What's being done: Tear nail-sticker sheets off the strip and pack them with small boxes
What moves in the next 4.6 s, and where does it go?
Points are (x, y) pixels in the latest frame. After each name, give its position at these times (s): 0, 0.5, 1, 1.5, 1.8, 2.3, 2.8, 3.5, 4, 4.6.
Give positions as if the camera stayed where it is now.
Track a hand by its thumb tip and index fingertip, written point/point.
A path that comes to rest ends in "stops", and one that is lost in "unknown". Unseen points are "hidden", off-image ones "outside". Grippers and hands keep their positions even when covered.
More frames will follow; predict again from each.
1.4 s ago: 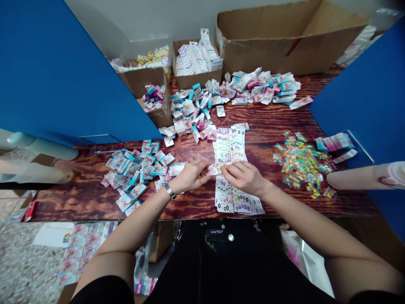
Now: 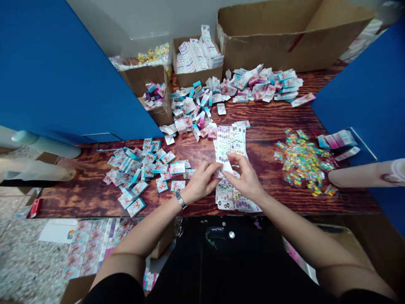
small blue and white printed box: (223, 169) (221, 169) (219, 171) (188, 157) (178, 167) stops
nail-sticker sheet: hidden hidden hidden (224, 181) (225, 181) (217, 181) (218, 177) (229, 175) (271, 154) (267, 165)
left hand: (218, 179)/(223, 166) (217, 177)/(223, 164) (216, 176)/(217, 157) (191, 166)/(189, 147) (204, 173)/(202, 158) (217, 170)/(220, 170) (222, 179)/(224, 174) (228, 180)/(231, 176) (228, 184)/(228, 179) (228, 186)/(228, 181)
right hand: (225, 172)/(226, 158) (224, 169)/(222, 165) (225, 172)/(218, 166) (224, 168)/(220, 156) (223, 170)/(221, 160) (229, 193)/(220, 193) (230, 174)/(222, 169) (233, 173)/(229, 172) (273, 153)/(272, 153) (268, 165)/(268, 164)

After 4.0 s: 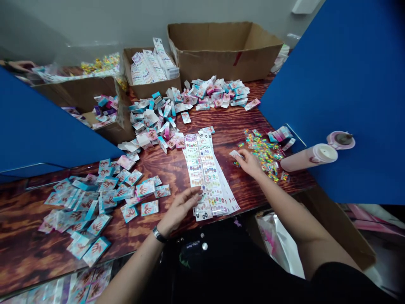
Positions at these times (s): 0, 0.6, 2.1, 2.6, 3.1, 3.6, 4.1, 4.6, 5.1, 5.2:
small blue and white printed box: hidden hidden (193, 175) (190, 186) (190, 185) (192, 184) stops
nail-sticker sheet: (235, 155) (235, 166) (209, 173) (196, 183) hidden hidden hidden hidden hidden hidden
small colorful wrapped packet: hidden (237, 158) (210, 171) hidden hidden hidden hidden hidden hidden hidden
left hand: (200, 195)/(201, 189) (200, 197)/(201, 191) (188, 181)/(189, 170) (193, 193)/(193, 179) (194, 191)/(194, 177) (195, 189)/(193, 176) (197, 190)/(193, 176) (199, 193)/(198, 181) (195, 191)/(192, 176) (195, 191)/(189, 172)
right hand: (237, 155)/(236, 154) (235, 166)/(235, 165) (214, 174)/(209, 171) (204, 188)/(195, 188) (200, 191)/(191, 190) (201, 195)/(190, 192) (202, 190)/(191, 186) (199, 185)/(198, 170) stops

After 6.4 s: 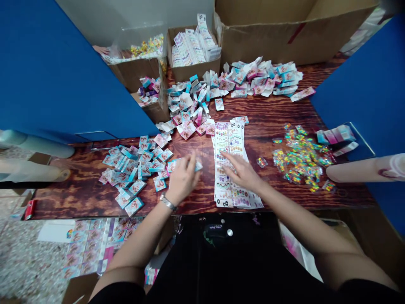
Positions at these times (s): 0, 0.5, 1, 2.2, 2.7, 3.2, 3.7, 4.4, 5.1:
small blue and white printed box: (197, 165) (163, 153) stops
small pink printed box: hidden hidden hidden hidden hidden (186, 124) (218, 166) (216, 172) (219, 170)
nail-sticker sheet: (223, 182) (223, 181) (219, 175) (245, 168) (262, 163) (255, 162) (228, 165) hidden hidden
small colorful wrapped packet: (262, 162) (262, 162) (262, 162) (262, 162) (268, 163) (251, 164) (225, 166) hidden hidden
left hand: (200, 171)/(196, 151) (222, 183)/(221, 176) (218, 168)/(220, 168) (226, 179)/(227, 172) (219, 167)/(221, 163) (192, 135)/(190, 128) (217, 173)/(222, 159) (220, 178)/(224, 162) (219, 177)/(223, 162)
right hand: (224, 170)/(219, 155) (223, 167)/(221, 162) (228, 177)/(225, 175) (249, 171)/(248, 169) (261, 164)/(263, 165) (257, 164)/(257, 162) (235, 165)/(228, 165) (230, 175)/(221, 174) (227, 185)/(218, 178)

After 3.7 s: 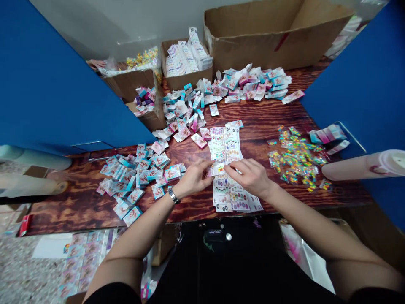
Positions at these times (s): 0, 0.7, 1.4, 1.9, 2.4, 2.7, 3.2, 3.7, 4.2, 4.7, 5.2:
small pink printed box: (215, 170) (213, 176) (216, 174) (221, 174) (217, 175) (215, 172) (216, 176) (213, 171) (172, 165) (154, 162) (154, 162)
left hand: (214, 177)/(218, 163) (216, 182)/(220, 166) (216, 181)/(219, 166) (216, 184)/(219, 172) (215, 182)/(217, 170) (214, 182)/(213, 161) (215, 182)/(213, 160) (212, 179)/(207, 158) (180, 172)/(170, 153) (212, 185)/(211, 177) (230, 195)/(230, 194)
right hand: (231, 169)/(224, 169) (226, 179)/(217, 178) (224, 189)/(213, 183) (221, 179)/(219, 164) (220, 176)/(219, 169) (218, 174)/(219, 169) (220, 180)/(215, 171) (218, 183)/(219, 161) (219, 172)/(217, 153) (219, 170)/(216, 163) (218, 168)/(214, 161)

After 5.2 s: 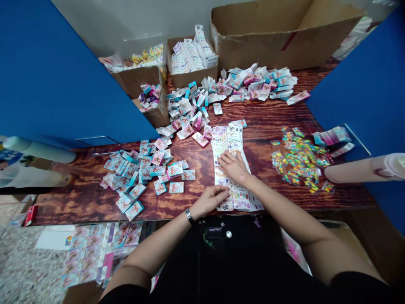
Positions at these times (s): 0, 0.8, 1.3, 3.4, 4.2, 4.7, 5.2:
small pink printed box: (200, 139) (200, 139) (200, 139) (199, 137) (201, 144) (213, 151) (222, 173)
nail-sticker sheet: (223, 182) (223, 175) (221, 177) (264, 147) (240, 146) (244, 150) (236, 164)
left hand: (232, 193)/(231, 192) (221, 180)/(226, 182) (224, 188)/(227, 183) (205, 145)/(204, 142) (210, 146)/(200, 141) (204, 152)/(207, 150) (209, 169)/(215, 172)
right hand: (221, 167)/(217, 160) (231, 165)/(227, 161) (228, 168)/(222, 165) (266, 148)/(263, 146) (242, 149)/(237, 146) (243, 155)/(236, 149) (240, 165)/(231, 168)

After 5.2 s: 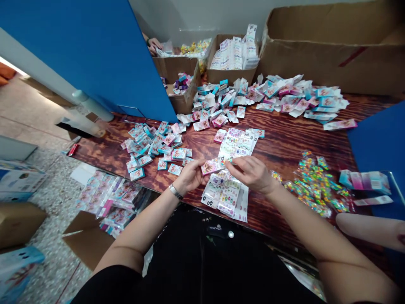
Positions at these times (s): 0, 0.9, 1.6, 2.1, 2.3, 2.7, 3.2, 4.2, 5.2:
small pink printed box: (212, 166) (207, 167) (198, 163) (199, 160) (200, 159) (199, 160) (199, 159) (200, 160) (193, 161)
small colorful wrapped packet: (226, 160) hidden hidden (207, 163) (207, 161) (208, 162) hidden hidden hidden
left hand: (206, 162)/(210, 166) (211, 176)/(213, 166) (205, 174)/(211, 163) (204, 170)/(208, 160) (204, 169)/(207, 159) (203, 168)/(206, 156) (200, 168)/(207, 158) (203, 171)/(206, 162) (202, 170)/(202, 151)
right hand: (235, 168)/(225, 167) (217, 176)/(209, 173) (210, 180)/(200, 173) (210, 162)/(208, 160) (209, 164)/(208, 158) (209, 163)/(211, 158) (209, 165)/(208, 161) (211, 163)/(217, 153) (205, 164)/(200, 160)

